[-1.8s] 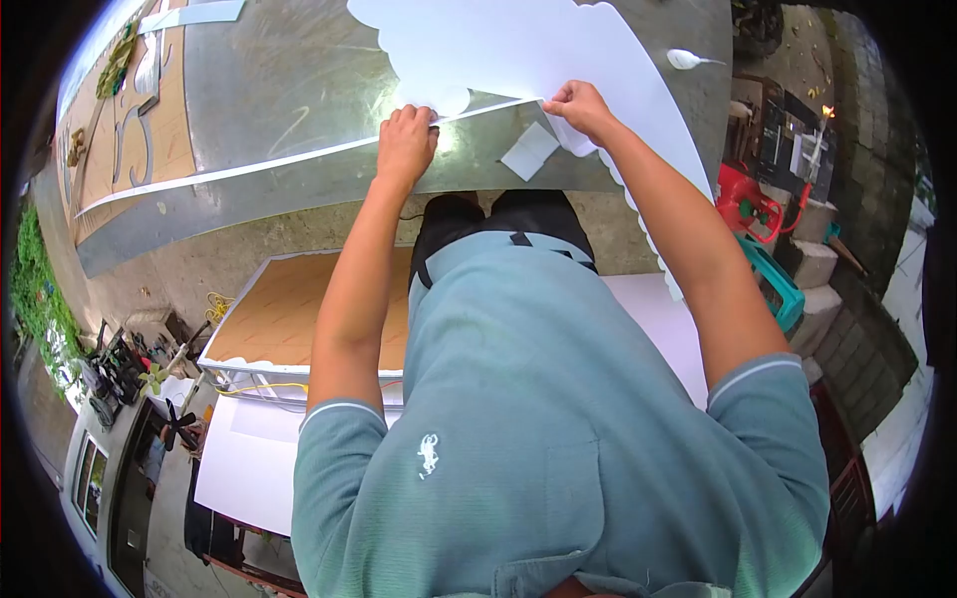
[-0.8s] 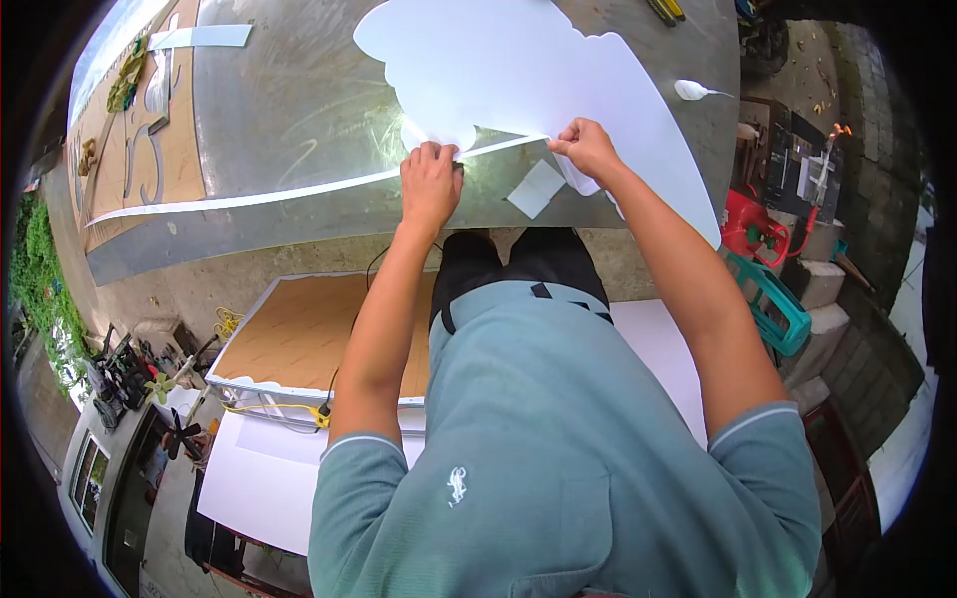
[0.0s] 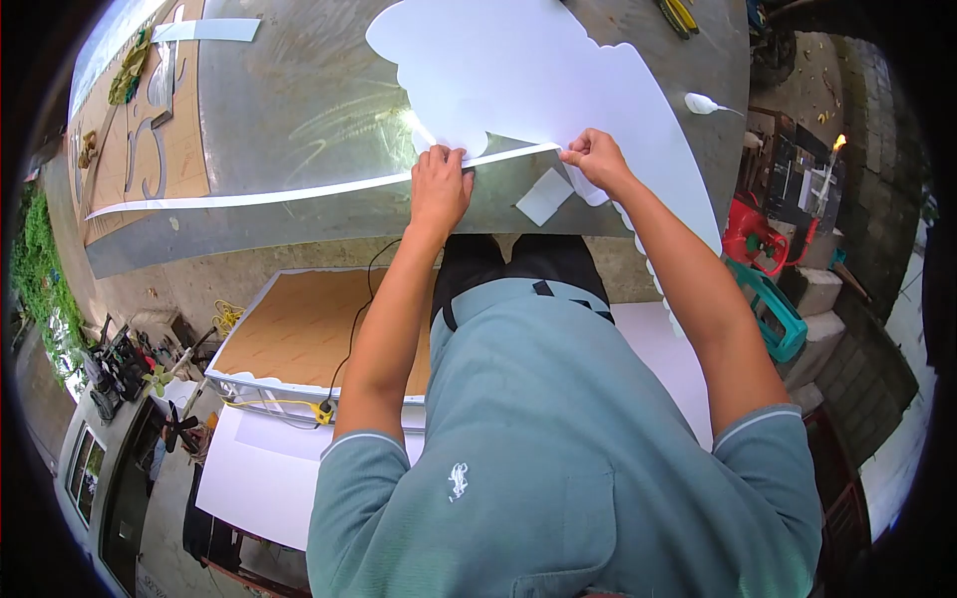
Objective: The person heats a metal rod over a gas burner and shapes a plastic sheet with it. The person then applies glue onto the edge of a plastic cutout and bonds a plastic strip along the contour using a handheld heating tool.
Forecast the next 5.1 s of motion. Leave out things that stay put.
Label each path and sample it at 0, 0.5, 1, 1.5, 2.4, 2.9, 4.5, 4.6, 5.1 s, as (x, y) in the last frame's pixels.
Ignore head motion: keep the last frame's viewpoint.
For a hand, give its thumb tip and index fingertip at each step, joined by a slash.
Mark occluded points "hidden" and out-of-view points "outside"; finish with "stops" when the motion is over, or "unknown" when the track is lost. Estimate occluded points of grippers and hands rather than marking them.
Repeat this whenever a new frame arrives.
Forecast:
long white plastic strip: (341, 188) (342, 187) (338, 188) (335, 190) (321, 193) (324, 192) (320, 194) (318, 197) (380, 183)
left hand: (467, 177)/(460, 152) (480, 166)/(467, 157) (470, 172)/(463, 161) (464, 175)/(463, 158) (453, 182)/(445, 155) (455, 184)/(445, 155) (462, 183)/(455, 158) (460, 183)/(453, 158) (448, 294)/(425, 284)
right hand: (560, 156)/(576, 153) (559, 154)/(574, 151) (558, 154)/(575, 151) (558, 153)/(575, 151) (558, 154)/(574, 151) (558, 153)/(573, 151) (569, 145)/(561, 149) stops

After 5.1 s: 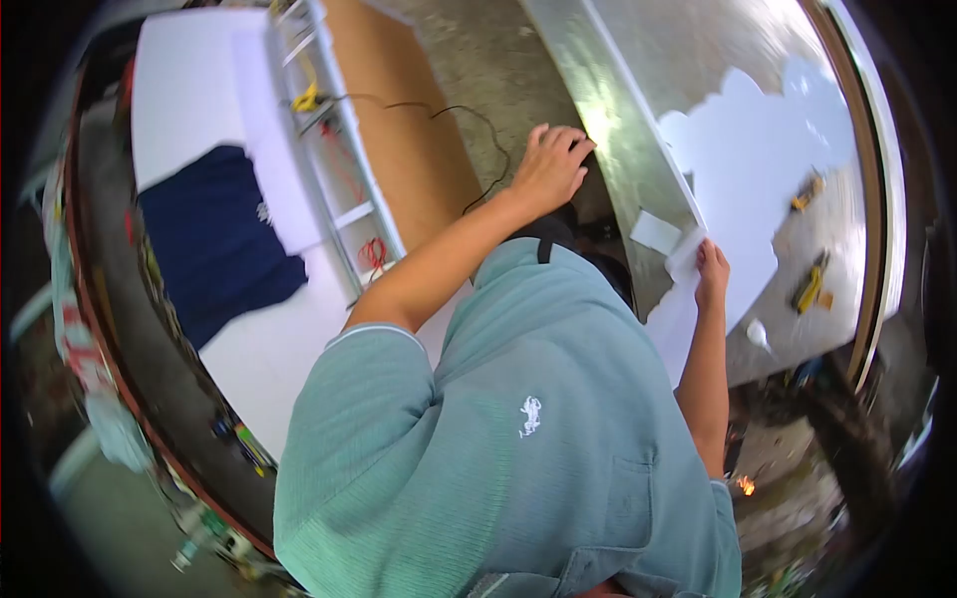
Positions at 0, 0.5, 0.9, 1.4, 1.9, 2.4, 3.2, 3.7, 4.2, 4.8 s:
long white plastic strip: (636, 93) (622, 69) stops
black corded flat iron heating tool: hidden (374, 298) (373, 295) (386, 291) (621, 225) (805, 303) (761, 229) (744, 213) (742, 213) (736, 217)
left hand: (584, 171)/(592, 147) (446, 299)/(441, 290) (412, 284)/(407, 270) (405, 255)/(399, 248) (617, 189)/(616, 181) (780, 302)/(800, 286) (710, 129)/(718, 135) (656, 138)/(677, 147) unknown
right hand: (707, 239)/(699, 237) (754, 237)/(754, 236) (664, 189)/(666, 187) (613, 246)/(615, 237) (637, 252)/(662, 210) (725, 296)/(753, 269) (726, 247)/(756, 232) (717, 231)/(743, 215) (718, 230)/(739, 217) (713, 232)/(736, 220)

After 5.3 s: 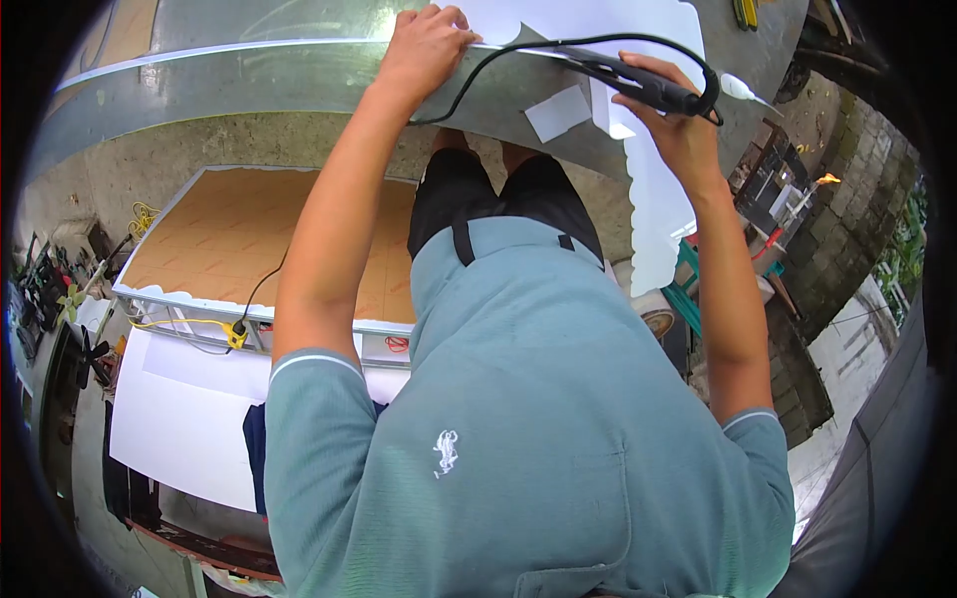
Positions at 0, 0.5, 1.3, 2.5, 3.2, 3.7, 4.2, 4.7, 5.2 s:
long white plastic strip: (326, 40) (324, 43) (290, 34) stops
left hand: (457, 47)/(477, 37) (456, 48)/(478, 33) (375, 103)/(362, 69) (360, 124)/(359, 105) (337, 147)/(337, 132) (350, 135)/(353, 123) (353, 128)/(356, 119) stops
right hand: (619, 98)/(631, 58) (620, 97)/(630, 57) (622, 98)/(634, 62) (624, 97)/(632, 63) (629, 104)/(641, 68) stops

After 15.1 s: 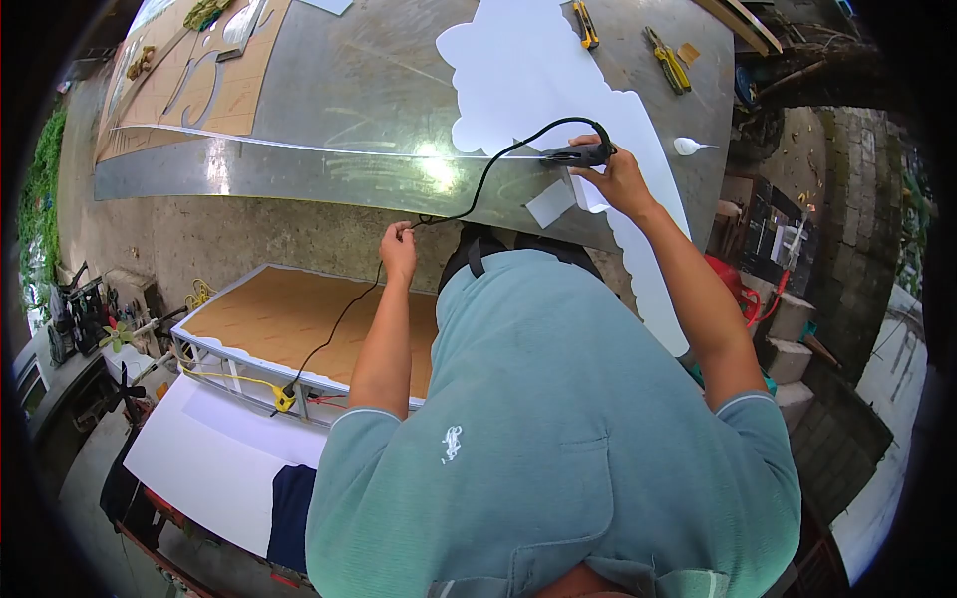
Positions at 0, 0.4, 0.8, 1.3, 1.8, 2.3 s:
left hand: (406, 229)/(408, 223) (407, 230)/(409, 224) (406, 230)/(409, 223) (421, 196)/(414, 185) (463, 164)/(478, 145) (468, 157)/(479, 153)

